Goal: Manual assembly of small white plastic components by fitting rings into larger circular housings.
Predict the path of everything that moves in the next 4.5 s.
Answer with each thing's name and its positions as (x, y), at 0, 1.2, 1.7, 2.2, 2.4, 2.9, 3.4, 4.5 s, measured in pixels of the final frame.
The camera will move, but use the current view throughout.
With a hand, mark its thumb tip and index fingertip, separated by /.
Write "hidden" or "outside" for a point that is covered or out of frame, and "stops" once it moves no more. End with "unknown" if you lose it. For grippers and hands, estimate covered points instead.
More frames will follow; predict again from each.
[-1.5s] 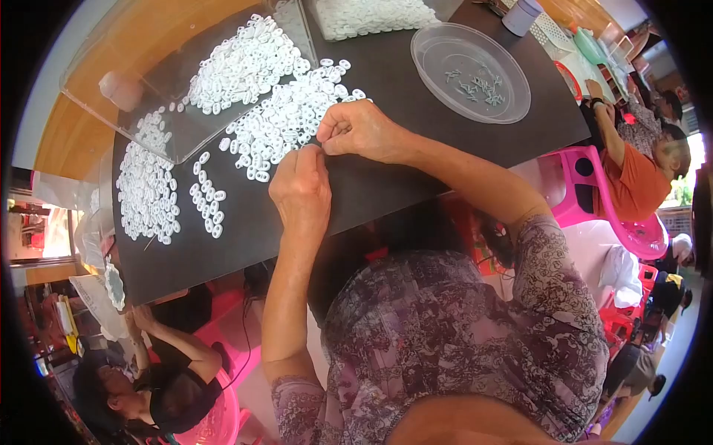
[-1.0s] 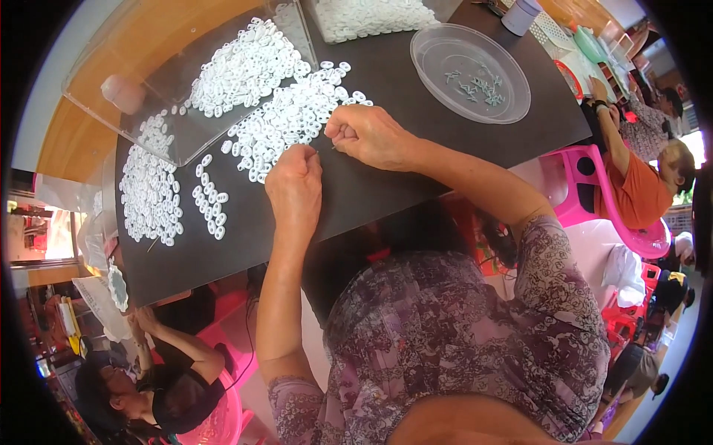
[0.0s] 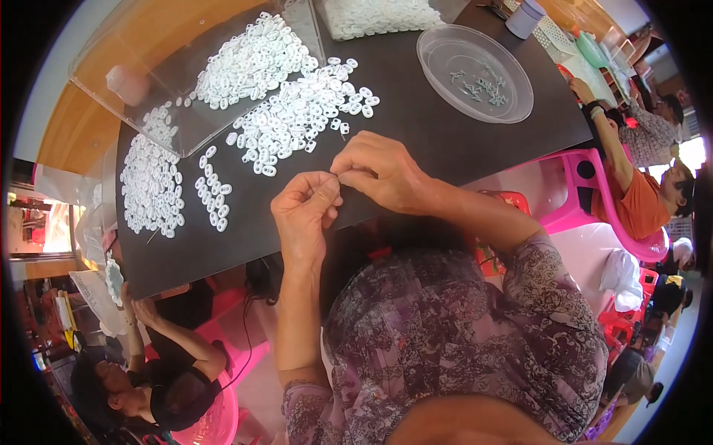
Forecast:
white oval plastic piece: hidden (327, 197) (323, 202) (320, 206) (321, 207) (314, 211) (316, 212) (314, 206)
small metal pin: hidden (335, 196) hidden hidden hidden hidden hidden (319, 200)
left hand: (334, 178)/(334, 181) (327, 195)/(328, 193) (323, 202)/(323, 198) (317, 204)/(318, 200) (319, 206)/(321, 201) (312, 210)/(314, 206) (315, 211)/(316, 206) (312, 204)/(312, 199)
right hand: (346, 173)/(342, 166) (342, 192)/(341, 192) (335, 198)/(334, 198) (332, 201)/(329, 203) (333, 202)/(332, 204) (328, 207)/(326, 205) (326, 208)/(326, 207) (369, 111)/(380, 110)

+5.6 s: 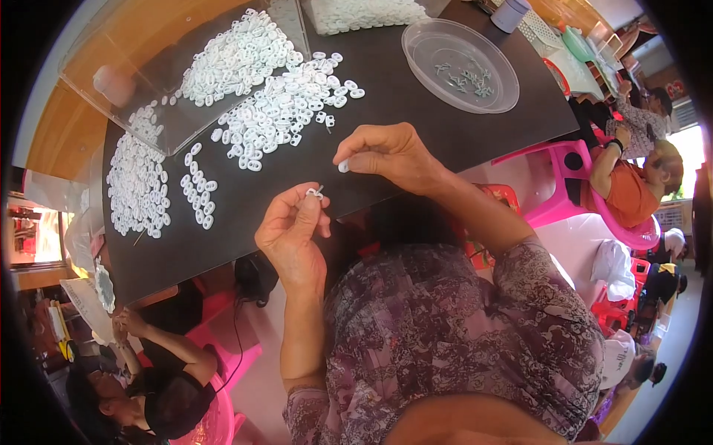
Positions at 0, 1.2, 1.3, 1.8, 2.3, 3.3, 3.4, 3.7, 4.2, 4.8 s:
white oval plastic piece: (344, 166) (328, 180) (326, 177) (319, 183) (313, 189) (312, 190) (312, 190) (311, 191) (313, 195) (310, 199)
left hand: (310, 192)/(313, 187) (311, 194)/(309, 185) (310, 196)/(309, 185) (313, 200)/(310, 188) (311, 197)/(306, 187) (305, 193)/(299, 181) (306, 193)/(300, 181) (305, 196)/(301, 186) (305, 202)/(301, 189) (304, 211)/(299, 193)
right hand: (350, 166)/(341, 163) (335, 182)/(325, 173) (332, 178)/(321, 167) (329, 181)/(318, 174) (323, 188)/(316, 181) (327, 199)/(311, 183) (327, 199)/(311, 182) (325, 199)/(316, 184) (323, 205)/(318, 188) (319, 210)/(311, 187)

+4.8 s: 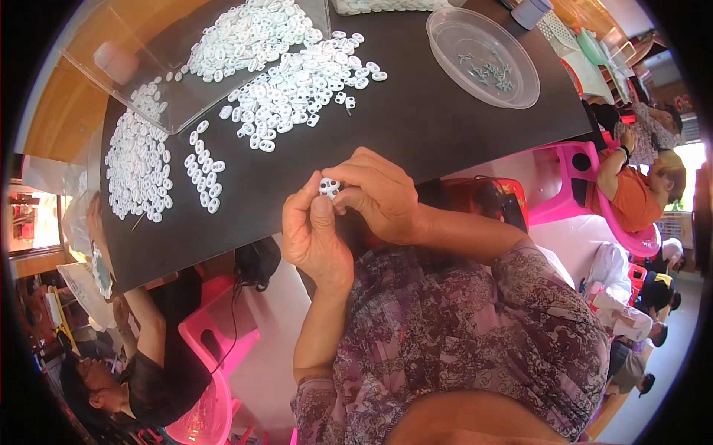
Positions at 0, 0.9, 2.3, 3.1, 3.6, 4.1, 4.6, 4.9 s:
white oval plastic piece: (350, 102) (350, 102) (350, 102) hidden hidden hidden (304, 162) (309, 164)
small metal pin: (349, 111) (349, 111) (349, 111) hidden hidden hidden hidden (316, 158)
left hand: (322, 197)/(316, 177) (319, 209)/(312, 186) (316, 145)/(313, 132) (348, 105)/(344, 103) (344, 96)/(338, 95) (309, 140)/(304, 139) (303, 158)/(304, 158) (304, 162)/(308, 161)
right hand: (337, 196)/(331, 171) (333, 200)/(328, 181) outside outside (399, 74)/(397, 69) (346, 115)/(353, 110) (346, 124)/(351, 118) (330, 156)/(326, 150)

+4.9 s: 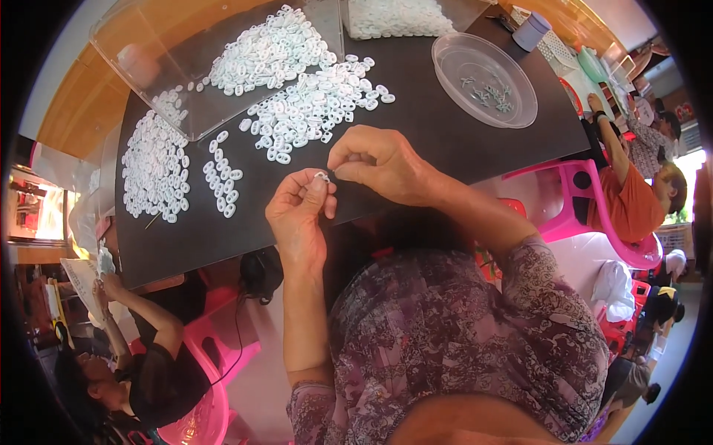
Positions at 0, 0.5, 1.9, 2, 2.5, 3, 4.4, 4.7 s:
white oval plastic piece: (322, 177) (325, 182) (319, 189) (319, 189) (317, 192) (315, 191) (270, 200) (263, 204)
small metal pin: (330, 171) (333, 180) (326, 187) (325, 189) hidden hidden (277, 194) (269, 197)
left hand: (318, 175)/(322, 174) (323, 179)/(326, 180) (319, 188)/(322, 188) (319, 188)/(320, 187) (318, 192)/(320, 190) (313, 191)/(315, 189) (267, 200)/(268, 195) (261, 203)/(262, 198)
right hand: (342, 170)/(339, 164) (337, 181)/(334, 173) (334, 186)/(331, 179) (330, 189)/(331, 181) (328, 191)/(326, 181) (329, 191)/(331, 187) (288, 165)/(295, 160) (289, 163)/(296, 156)

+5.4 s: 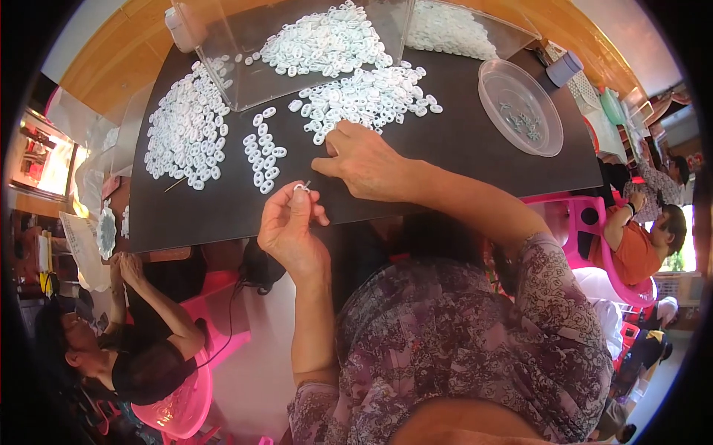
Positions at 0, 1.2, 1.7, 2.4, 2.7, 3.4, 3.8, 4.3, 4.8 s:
white oval plastic piece: (302, 189) (355, 184) (352, 186) (350, 189) (350, 185) (353, 187) (359, 191) (358, 196) (357, 200)
small metal pin: (308, 184) (360, 176) (354, 180) hidden hidden hidden hidden hidden hidden
white oval plastic piece: hidden (364, 164) (356, 170) (352, 175) (350, 179) (354, 181) (359, 184) (359, 188) (357, 191)
left hand: (298, 188)/(299, 184) (353, 182)/(348, 175) (351, 184)/(348, 178) (351, 185)/(343, 174) (351, 185)/(344, 171) (344, 186)/(341, 173) (348, 192)/(345, 177) (346, 195)/(343, 178) (339, 196)/(339, 182)
right hand: (338, 172)/(331, 169) (373, 158)/(369, 160) (367, 168)/(363, 168) (364, 175)/(359, 174) (362, 177)/(357, 177) (365, 196)/(365, 179) (369, 193)/(365, 177) (366, 200)/(363, 181) (359, 207)/(363, 184)

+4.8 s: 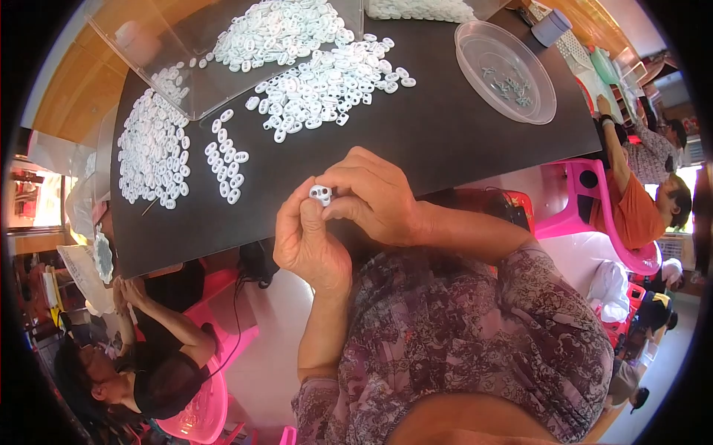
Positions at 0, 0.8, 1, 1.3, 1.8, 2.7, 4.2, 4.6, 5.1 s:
white oval plastic piece: (323, 200) (333, 199) (337, 204) (338, 201) (370, 145) hidden hidden hidden hidden
white oval plastic piece: (320, 192) (332, 193) (335, 197) (338, 196) (371, 142) hidden hidden hidden hidden
white oval plastic piece: (280, 136) (280, 136) (280, 136) (280, 136) (280, 136) hidden (384, 160) (382, 160) (383, 148)
left hand: (303, 200)/(303, 182) (320, 203)/(323, 191) (319, 212)/(319, 192) (326, 212)/(327, 196) (334, 164)/(334, 150) (340, 130)/(338, 124) (396, 155)/(390, 151) (395, 152)/(391, 151) (395, 145)/(391, 134)
right hand: (327, 207)/(325, 184) (338, 203)/(337, 184) (339, 204)/(341, 185) (340, 199)/(343, 184) (379, 148)/(381, 138) outside (485, 78)/(482, 76) (481, 79)/(478, 76) (461, 106)/(458, 101)

